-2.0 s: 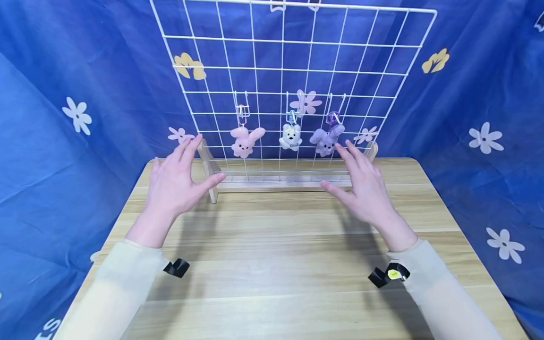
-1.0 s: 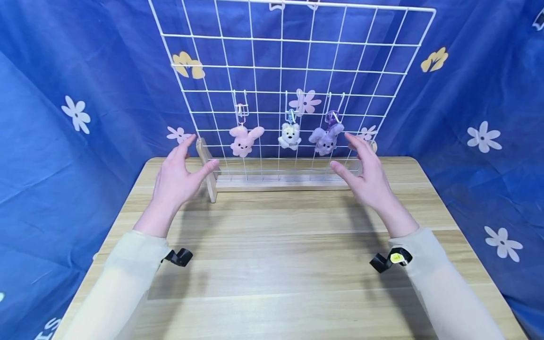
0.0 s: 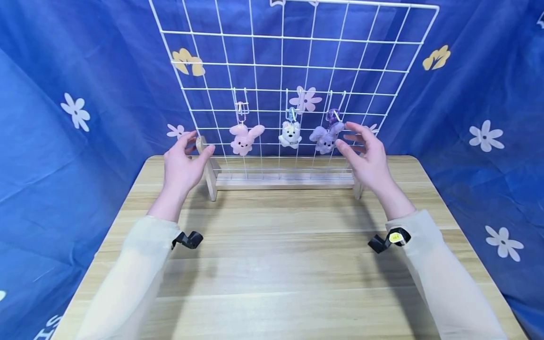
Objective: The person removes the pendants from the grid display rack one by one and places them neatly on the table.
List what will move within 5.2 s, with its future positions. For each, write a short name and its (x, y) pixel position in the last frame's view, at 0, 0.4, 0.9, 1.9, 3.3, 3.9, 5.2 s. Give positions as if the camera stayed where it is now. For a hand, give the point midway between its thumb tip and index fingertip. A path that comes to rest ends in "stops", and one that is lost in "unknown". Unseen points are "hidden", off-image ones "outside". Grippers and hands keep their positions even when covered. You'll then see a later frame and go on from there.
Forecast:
right hand: (328, 132) (328, 129) (328, 125) (322, 118) (322, 116) (324, 115) (327, 120)

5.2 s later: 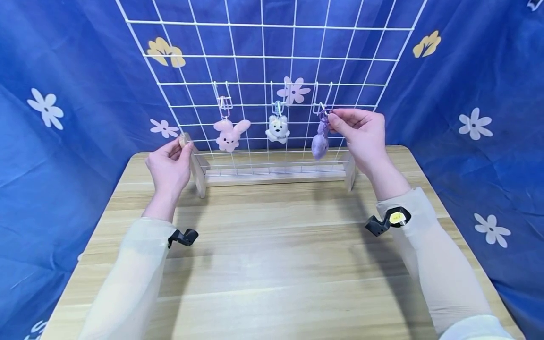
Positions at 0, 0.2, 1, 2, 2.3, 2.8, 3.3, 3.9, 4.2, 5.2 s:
purple plush bunny keychain: (320, 143) (321, 143) (321, 150) (323, 171) (324, 177) (322, 188) (322, 199) (325, 216) (326, 222) (325, 223)
right hand: (315, 114) (316, 115) (316, 125) (318, 152) (318, 159) (317, 173) (316, 186) (320, 203) (321, 210) (322, 213)

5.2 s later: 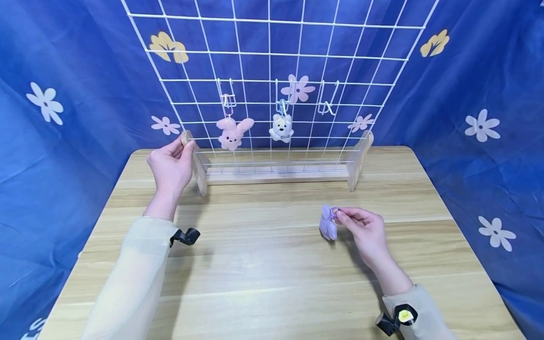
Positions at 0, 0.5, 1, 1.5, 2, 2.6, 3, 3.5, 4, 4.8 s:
purple plush bunny keychain: (328, 224) (322, 220) (316, 220) stops
right hand: (326, 215) (317, 209) (306, 205) (302, 202) (299, 197) (304, 193) (302, 189) (301, 169) (289, 146) (271, 118)

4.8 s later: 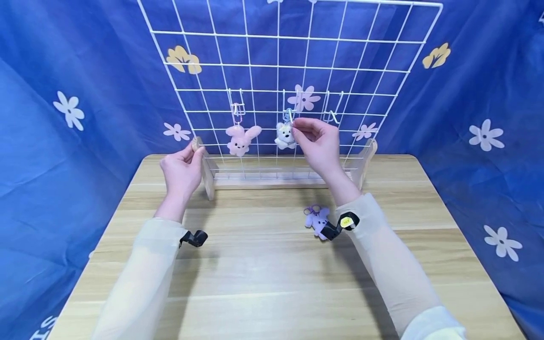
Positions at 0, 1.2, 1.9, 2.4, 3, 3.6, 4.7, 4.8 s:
white plush bear keychain: (286, 135) (278, 135) (278, 134) (279, 137) (281, 140) (281, 142) (284, 151) (285, 152)
right hand: (278, 125) (269, 116) (271, 116) (272, 117) (273, 120) (273, 123) (276, 131) (276, 132)

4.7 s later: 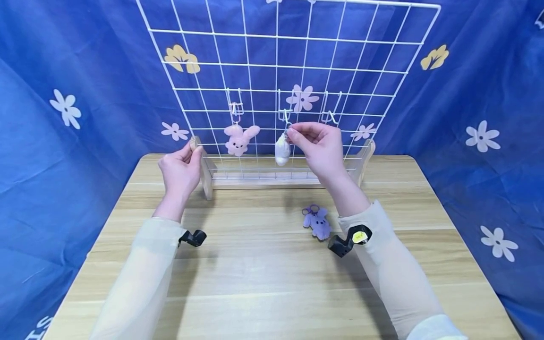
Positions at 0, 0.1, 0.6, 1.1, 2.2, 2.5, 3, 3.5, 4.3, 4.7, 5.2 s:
white plush bear keychain: (282, 151) (283, 152) (285, 160) (287, 174) (291, 198) (292, 201) (294, 210) (292, 223) (287, 234) stops
right hand: (274, 131) (275, 132) (279, 141) (280, 156) (284, 186) (285, 189) (285, 199) (282, 212) (278, 224) (278, 226) (276, 222)

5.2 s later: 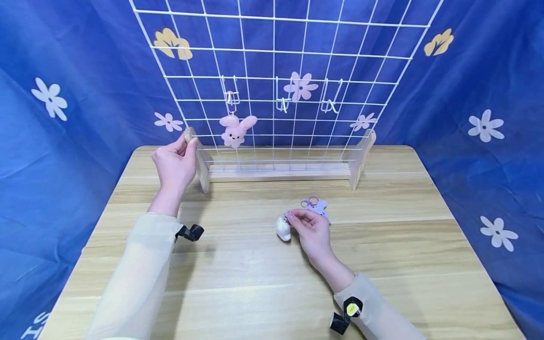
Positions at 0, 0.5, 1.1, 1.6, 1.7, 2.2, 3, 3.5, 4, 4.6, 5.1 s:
white plush bear keychain: (283, 229) (276, 224) (269, 219) stops
right hand: (274, 216) (270, 213) (264, 211) (259, 207) (259, 206) (259, 208) (257, 200) (255, 194) (256, 182) (251, 152) (239, 134)

